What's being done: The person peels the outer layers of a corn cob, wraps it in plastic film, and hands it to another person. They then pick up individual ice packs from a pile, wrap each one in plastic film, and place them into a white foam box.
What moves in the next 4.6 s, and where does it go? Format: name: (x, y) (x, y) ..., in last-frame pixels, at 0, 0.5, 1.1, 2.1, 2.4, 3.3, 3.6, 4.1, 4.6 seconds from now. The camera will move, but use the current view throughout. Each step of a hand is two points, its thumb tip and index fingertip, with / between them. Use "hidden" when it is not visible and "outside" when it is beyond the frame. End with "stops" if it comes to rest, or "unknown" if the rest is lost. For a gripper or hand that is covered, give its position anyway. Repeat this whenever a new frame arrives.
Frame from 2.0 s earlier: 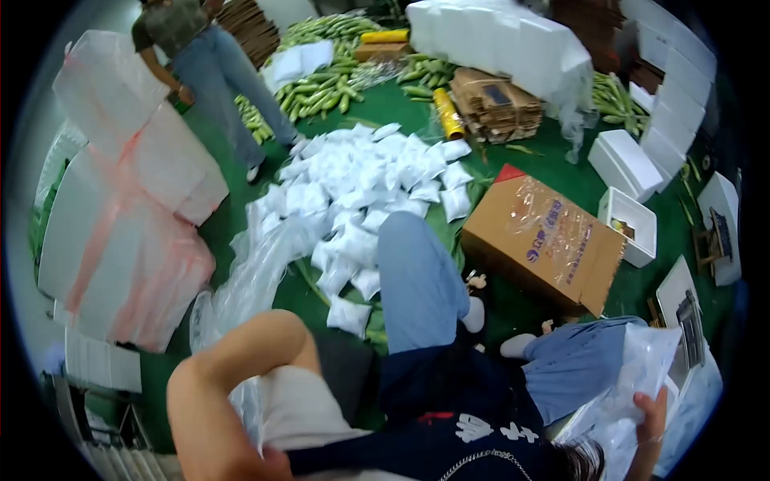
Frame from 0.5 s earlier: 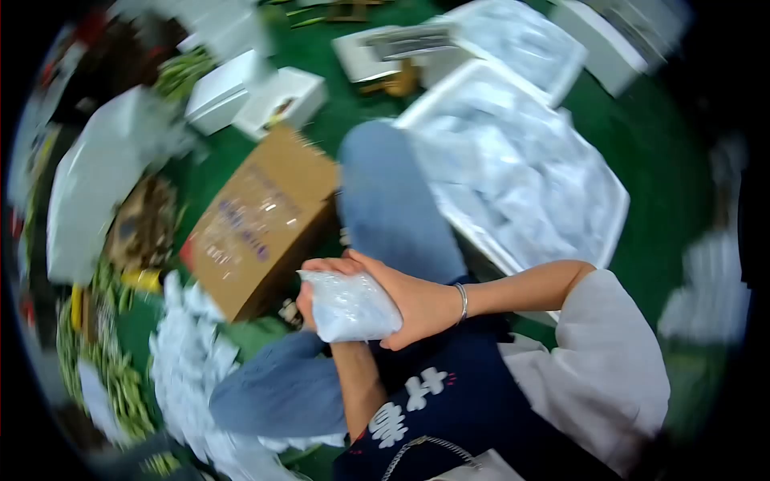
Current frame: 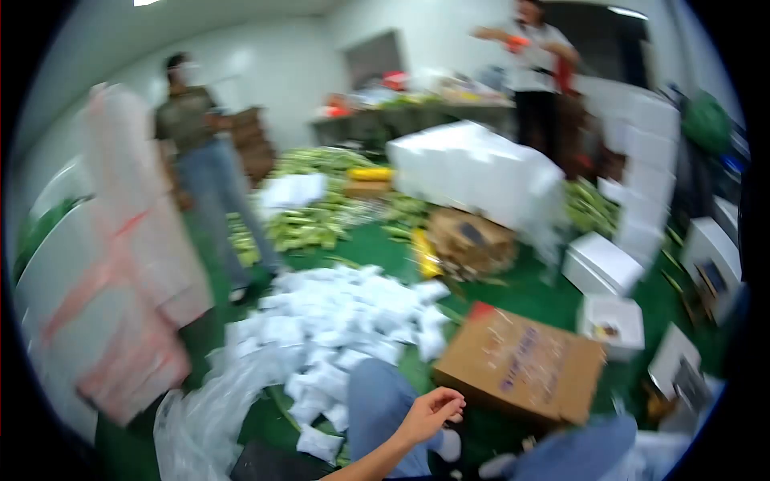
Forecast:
white ice pack: hidden hidden hidden (365, 393) (365, 393) (363, 378) (502, 302) (523, 327) (506, 348)

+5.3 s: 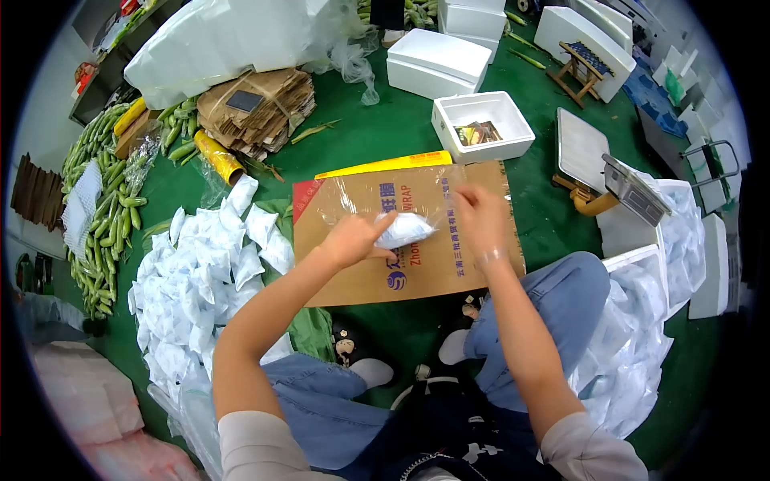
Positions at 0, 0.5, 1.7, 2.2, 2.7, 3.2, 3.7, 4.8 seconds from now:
white ice pack: (404, 230) (382, 285) (366, 455) (406, 372) (402, 401) (418, 395) (433, 387) (432, 392)
clear plastic film sheet: (411, 210) (386, 264) hidden hidden hidden hidden hidden hidden
left hand: (391, 255)/(392, 216) (391, 260)/(387, 261) (406, 420)/(411, 426) (376, 392)/(406, 385) (397, 362)/(415, 358) (435, 397)/(440, 392) (447, 428)/(429, 394) (365, 423)/(371, 407)
right hand: (458, 208)/(453, 198) (416, 305)/(409, 262) (368, 276)/(359, 267) (405, 323)/(401, 341) (370, 469)/(351, 450) (417, 464)/(410, 441) (430, 380)/(425, 381) (424, 371)/(415, 365)

